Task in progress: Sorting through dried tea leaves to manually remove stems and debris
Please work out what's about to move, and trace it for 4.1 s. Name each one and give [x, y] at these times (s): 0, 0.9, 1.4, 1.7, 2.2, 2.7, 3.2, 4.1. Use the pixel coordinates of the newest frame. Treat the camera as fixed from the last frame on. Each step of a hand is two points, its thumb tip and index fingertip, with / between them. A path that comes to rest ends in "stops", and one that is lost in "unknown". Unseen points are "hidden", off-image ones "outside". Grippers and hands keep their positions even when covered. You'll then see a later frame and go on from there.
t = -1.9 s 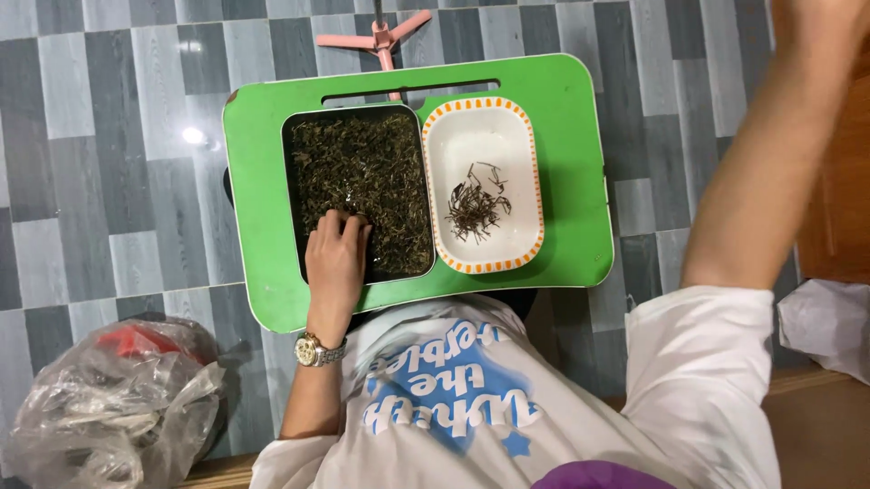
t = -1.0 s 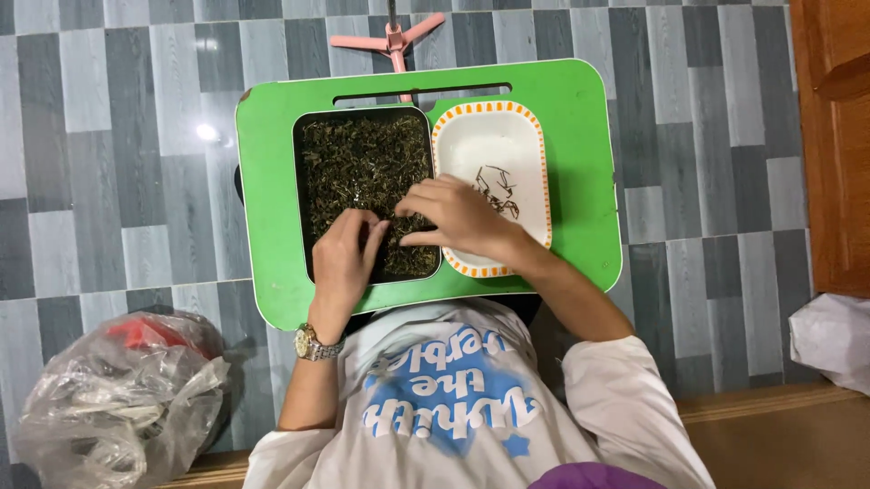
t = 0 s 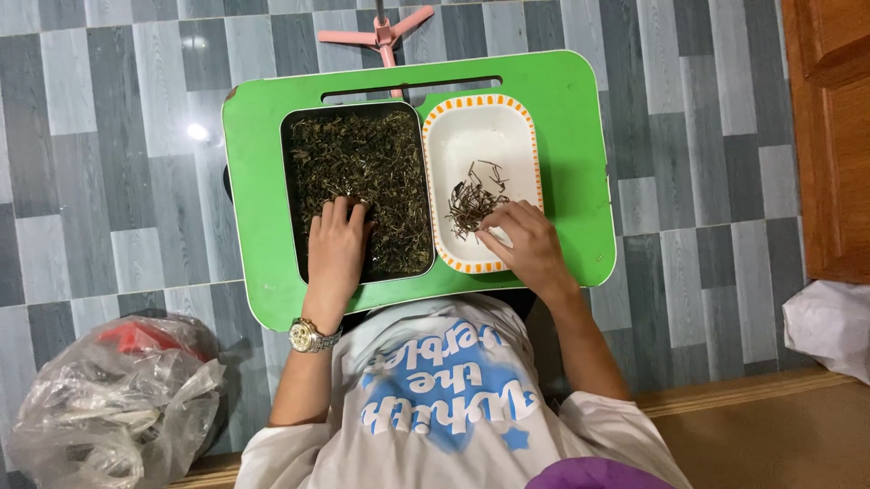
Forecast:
left hand: [371, 224]/[362, 212] [375, 222]/[365, 219] [373, 225]/[363, 218] [377, 221]/[364, 219] [387, 225]/[362, 224] [402, 233]/[391, 234] [383, 219]/[370, 198] [369, 220]/[362, 212]
right hand: [479, 229]/[484, 228] [470, 224]/[473, 223] [468, 224]/[472, 223] [469, 223]/[472, 223] [467, 228]/[471, 224] [402, 242]/[403, 230] [453, 230]/[455, 226] [462, 225]/[472, 226]

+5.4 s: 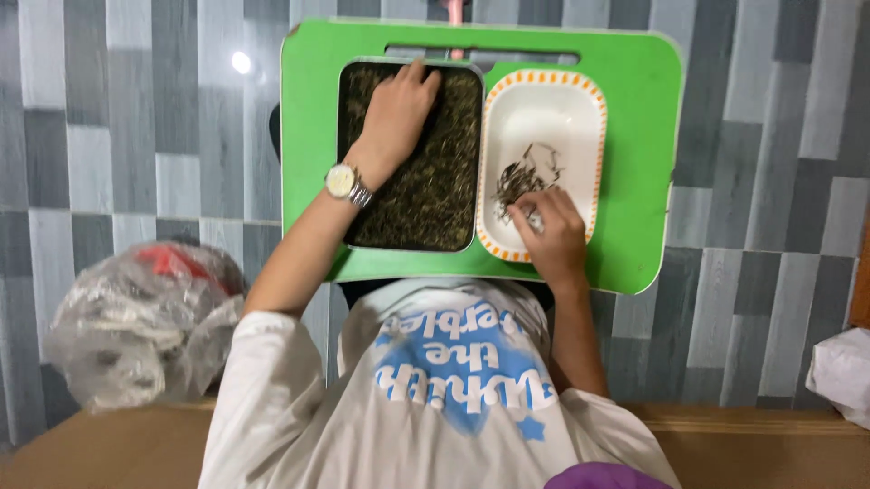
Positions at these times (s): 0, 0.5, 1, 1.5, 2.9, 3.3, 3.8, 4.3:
left hand: [410, 97]/[428, 81] [416, 122]/[412, 122] [500, 212]/[492, 206] [506, 216]/[501, 203] [407, 166]/[410, 158] [410, 160]/[405, 137] [397, 162]/[407, 148] [413, 168]/[416, 155]

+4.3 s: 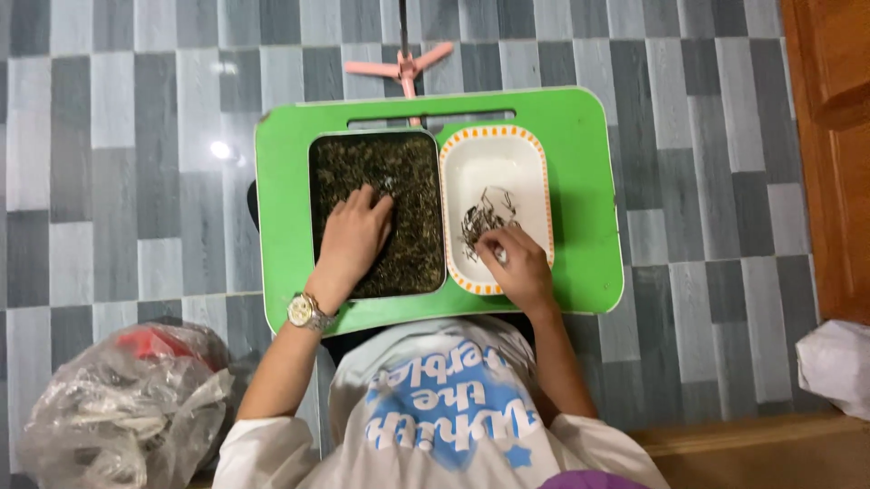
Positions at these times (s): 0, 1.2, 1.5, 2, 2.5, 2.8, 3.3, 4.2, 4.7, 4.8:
left hand: [384, 217]/[385, 205] [384, 220]/[386, 213] [391, 224]/[387, 217] [385, 221]/[373, 202] [365, 225]/[377, 208] [370, 227]/[378, 217] [391, 251]/[379, 223] [388, 248]/[373, 247] [381, 246]/[375, 245] [381, 245]/[377, 244]
right hand: [478, 240]/[482, 242] [478, 240]/[483, 240] [478, 240]/[484, 241] [478, 240]/[483, 243] [478, 240]/[483, 241] [477, 241]/[482, 240] [480, 248]/[479, 240] [379, 178]/[379, 168] stops

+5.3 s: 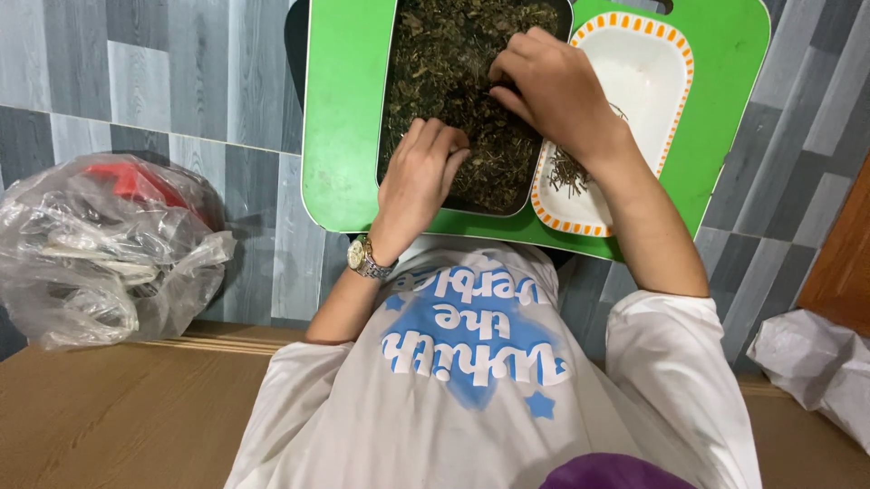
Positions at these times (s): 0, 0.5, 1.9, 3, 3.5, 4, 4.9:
left hand: [469, 152]/[462, 147] [468, 147]/[464, 144] [473, 164]/[463, 147] [482, 146]/[486, 141] [476, 143]/[480, 140] [457, 136]/[458, 129] [473, 127]/[483, 125]
right hand: [495, 87]/[502, 77] [492, 90]/[499, 86] [479, 150]/[470, 149] [617, 170]/[614, 169] [534, 164]/[544, 161] [523, 155]/[518, 160] [520, 171]/[517, 160]

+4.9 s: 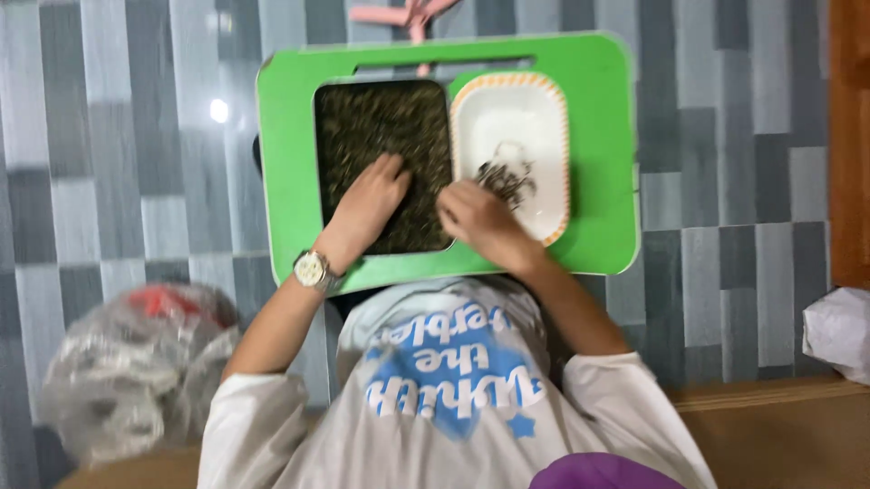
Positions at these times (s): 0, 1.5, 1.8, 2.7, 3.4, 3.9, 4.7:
thin pale tea stem: hidden hidden [416, 195] [486, 201] hidden hidden hidden
left hand: [395, 188]/[403, 184] [383, 196]/[386, 195] [398, 201]/[400, 202] [479, 211]/[475, 207] [472, 199]/[465, 203] [350, 158]/[354, 147] [360, 150]/[355, 147]
right hand: [446, 212]/[438, 204] [448, 216]/[450, 213] [430, 208]/[433, 203] [495, 199]/[496, 194] [506, 190]/[519, 193] [495, 190]/[508, 196] [492, 196]/[504, 197]

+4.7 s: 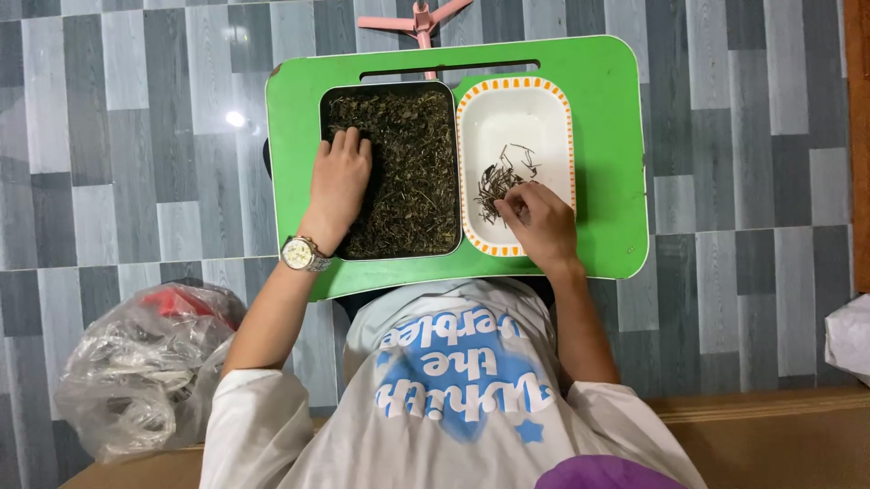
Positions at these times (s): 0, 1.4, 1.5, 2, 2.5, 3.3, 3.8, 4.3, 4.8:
left hand: [367, 156]/[362, 153] [360, 176]/[364, 167] [365, 180]/[365, 170] [414, 193]/[414, 192] [504, 211]/[497, 207] [380, 150]/[384, 140] [389, 146]/[397, 141] [389, 151]/[395, 146] [377, 181]/[383, 170]

